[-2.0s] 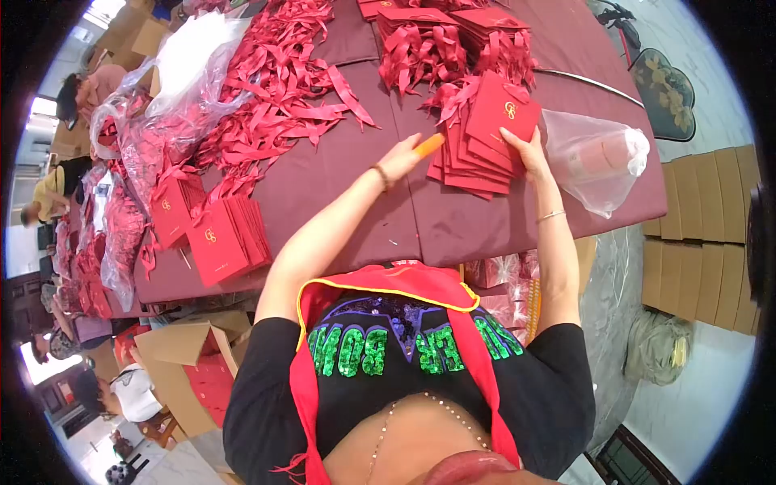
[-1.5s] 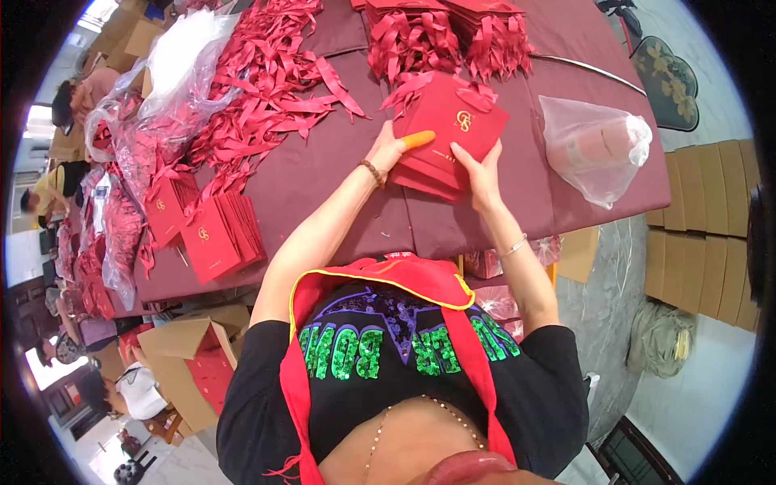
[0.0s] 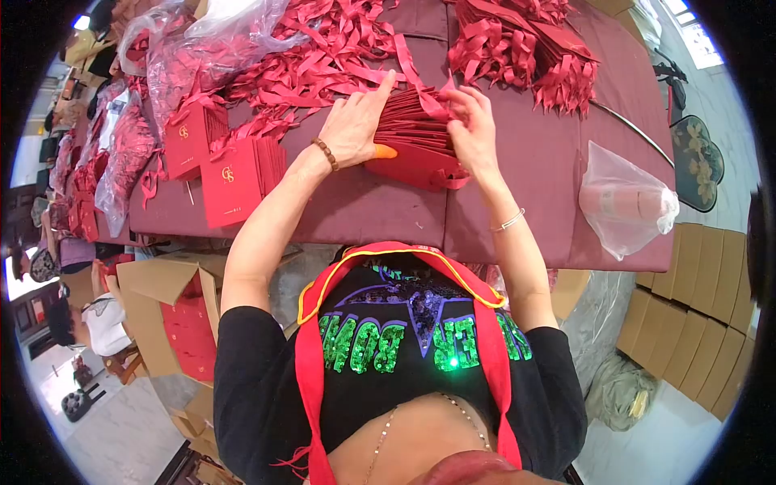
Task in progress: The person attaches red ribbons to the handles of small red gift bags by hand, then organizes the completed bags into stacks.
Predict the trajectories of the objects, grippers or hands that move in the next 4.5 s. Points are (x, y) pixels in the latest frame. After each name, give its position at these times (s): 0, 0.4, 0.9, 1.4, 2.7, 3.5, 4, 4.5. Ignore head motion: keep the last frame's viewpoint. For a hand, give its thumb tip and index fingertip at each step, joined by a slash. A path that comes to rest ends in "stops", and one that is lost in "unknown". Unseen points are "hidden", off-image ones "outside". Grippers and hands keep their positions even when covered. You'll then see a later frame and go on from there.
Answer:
stack of red gift bags: (416, 136) (412, 135) (407, 133) (407, 135) (447, 166) (425, 164) (406, 164) (405, 163)
left hand: (392, 152)/(388, 72) (392, 150)/(390, 71) (390, 150)/(389, 71) (387, 153)/(395, 74) (416, 166)/(442, 101) (413, 186)/(431, 122) (358, 117)/(388, 110) (350, 127)/(375, 107)
right hand: (454, 123)/(449, 92) (427, 125)/(432, 108) (428, 129)/(419, 115) (414, 134)/(411, 121) (490, 136)/(490, 114) (427, 186)/(433, 115) (423, 193)/(431, 121) (421, 195)/(425, 131)

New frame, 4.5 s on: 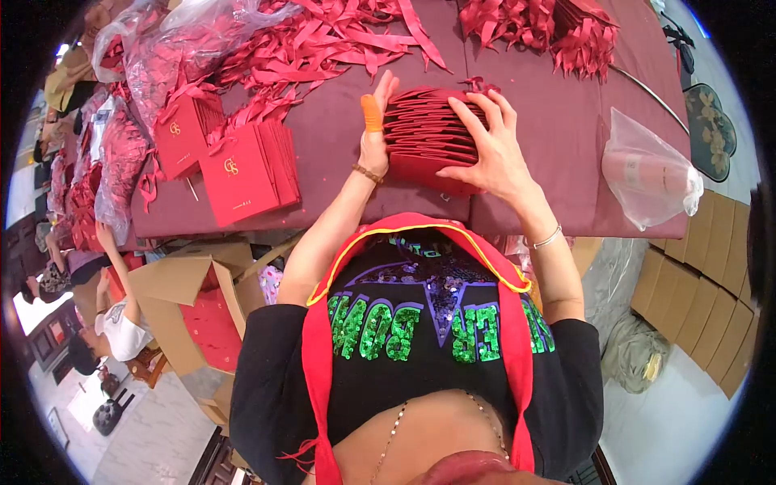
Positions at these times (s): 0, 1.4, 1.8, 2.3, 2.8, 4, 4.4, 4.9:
left hand: (364, 102)/(387, 76) (388, 108)/(399, 69) (408, 91)/(415, 67) (384, 115)/(398, 88) (390, 91)/(398, 70) (424, 175)/(393, 94) (420, 178)/(390, 90) (421, 155)/(395, 94)
right hand: (448, 171)/(451, 103) (448, 169)/(443, 105) (447, 168)/(441, 104) (446, 164)/(440, 102) (447, 164)/(442, 97) (446, 162)/(452, 97) (515, 121)/(496, 86) (512, 82)/(488, 60)

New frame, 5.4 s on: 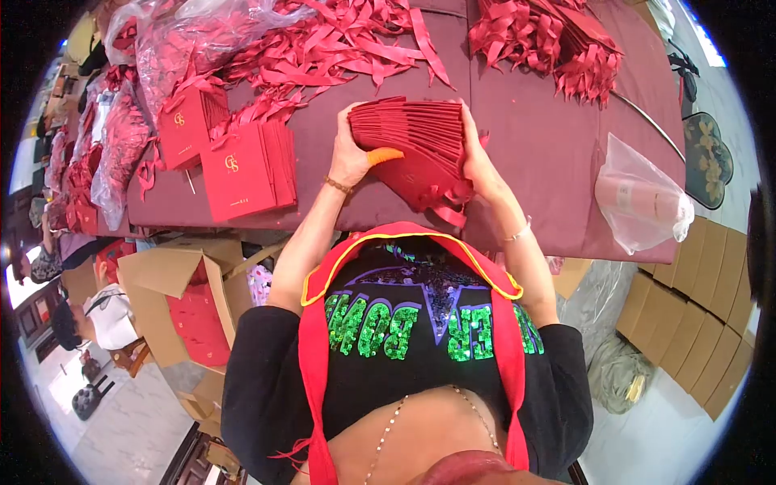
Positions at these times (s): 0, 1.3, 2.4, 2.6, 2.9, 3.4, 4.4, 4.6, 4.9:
stack of red gift bags: (412, 148) (420, 126) (440, 134) (441, 134) (444, 135) (441, 138) (449, 159) (444, 163) (442, 162)
left hand: (401, 151)/(363, 105) (404, 129)/(394, 68) (410, 153)/(428, 82) (410, 153)/(428, 82) (412, 149)/(430, 83) (414, 154)/(419, 115) (419, 171)/(430, 129) (417, 174)/(425, 131) (423, 178)/(437, 129)
right hand: (440, 148)/(456, 102) (443, 149)/(458, 86) (456, 170)/(469, 152) (460, 170)/(469, 157) (504, 160)/(519, 149) (442, 179)/(469, 125) (476, 139)/(466, 97) (460, 175)/(465, 110) (436, 174)/(447, 135)

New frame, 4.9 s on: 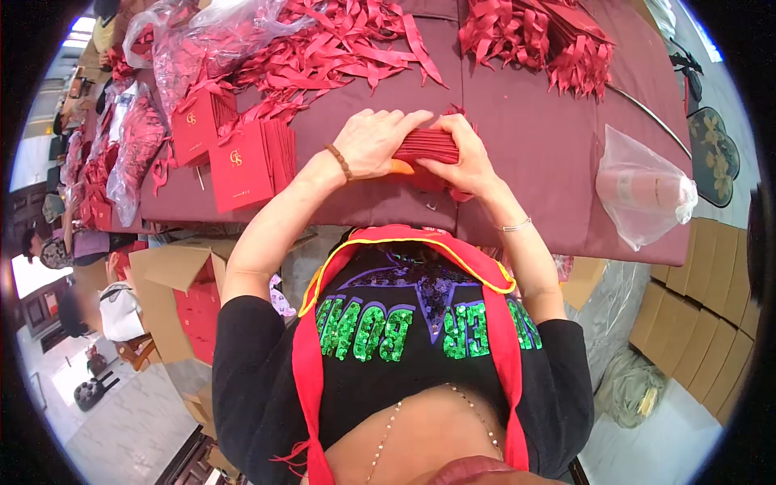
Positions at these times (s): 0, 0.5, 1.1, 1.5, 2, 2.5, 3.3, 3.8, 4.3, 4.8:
stack of red gift bags: (428, 150) (409, 153) (436, 149) (448, 150) (426, 142) (423, 143) (415, 129) (425, 118) (407, 118) (389, 125)
left hand: (410, 166)/(421, 119) (343, 108)/(393, 99) (424, 173)/(433, 107) (418, 156)/(425, 127) (406, 152)/(397, 119) (398, 163)/(387, 125) (387, 142)/(386, 112) (392, 134)/(394, 107) (403, 134)/(397, 86) (326, 94)/(368, 90)
right hand: (423, 163)/(432, 124) (424, 163)/(445, 121) (429, 158)/(446, 126) (441, 203)/(463, 186) (433, 181)/(448, 152) (433, 182)/(426, 154) (413, 147)/(408, 126) (505, 116)/(532, 97) (404, 138)/(423, 92) (405, 146)/(425, 103)

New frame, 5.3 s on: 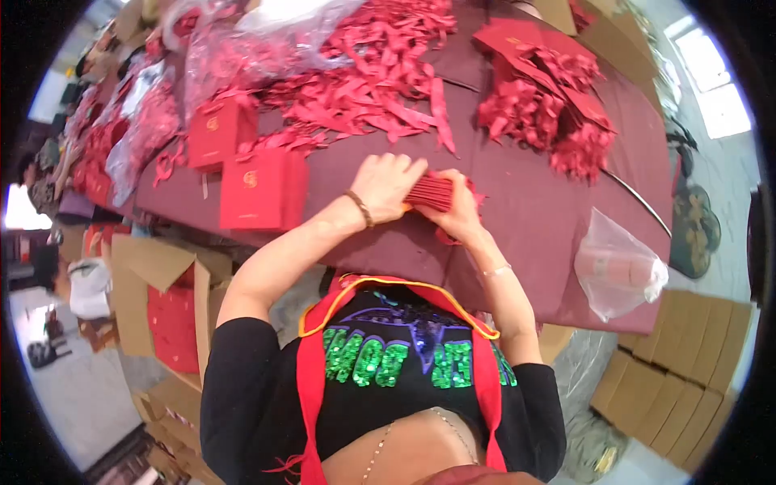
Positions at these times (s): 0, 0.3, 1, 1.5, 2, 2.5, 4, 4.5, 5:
stack of red gift bags: (430, 192) (426, 198) (309, 239) (231, 275) (369, 249) (409, 269) (422, 273) (447, 250) (333, 222)
left hand: (408, 203)/(420, 164) (404, 200)/(408, 179) (312, 240)/(297, 190) (221, 278)/(222, 243) (339, 228)/(361, 207) (369, 247)/(389, 234) (400, 271)/(415, 233) (431, 240)/(439, 212) (314, 215)/(323, 189)
right hand: (418, 207)/(438, 177) (421, 220)/(437, 167) (345, 229)/(330, 152) (272, 247)/(255, 206) (407, 264)/(427, 185) (462, 258)/(460, 233) (426, 276)/(421, 247) (470, 228)/(455, 206) (439, 213)/(437, 201)

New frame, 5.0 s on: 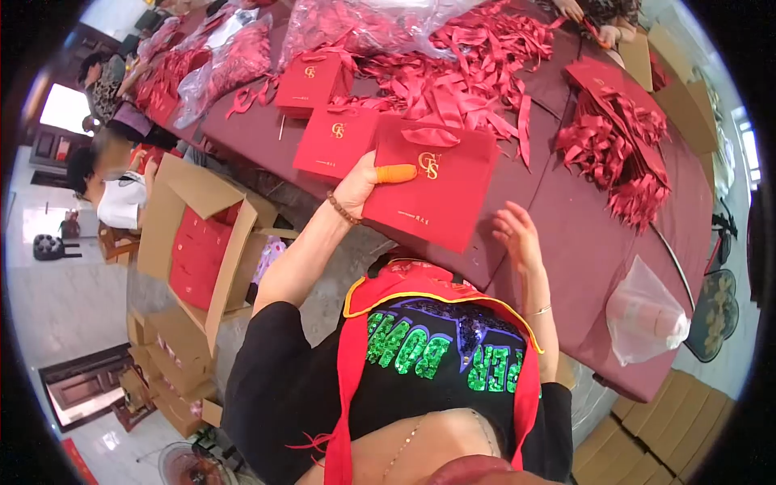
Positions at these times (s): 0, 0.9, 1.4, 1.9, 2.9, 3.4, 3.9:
stack of red gift bags: (429, 179) (274, 152) (277, 147) (275, 135) stops
left hand: (408, 171)/(420, 152) (265, 150)/(273, 149) (270, 142)/(278, 143) (274, 130)/(278, 121) (237, 82)/(240, 79) (566, 105)/(561, 103) (591, 100)/(582, 116)
right hand: (507, 213)/(507, 203) (483, 225)/(488, 215) (343, 181)/(341, 138) (327, 174)/(330, 134) (501, 207)/(504, 200) (575, 199)/(578, 193) (628, 128)/(627, 135)

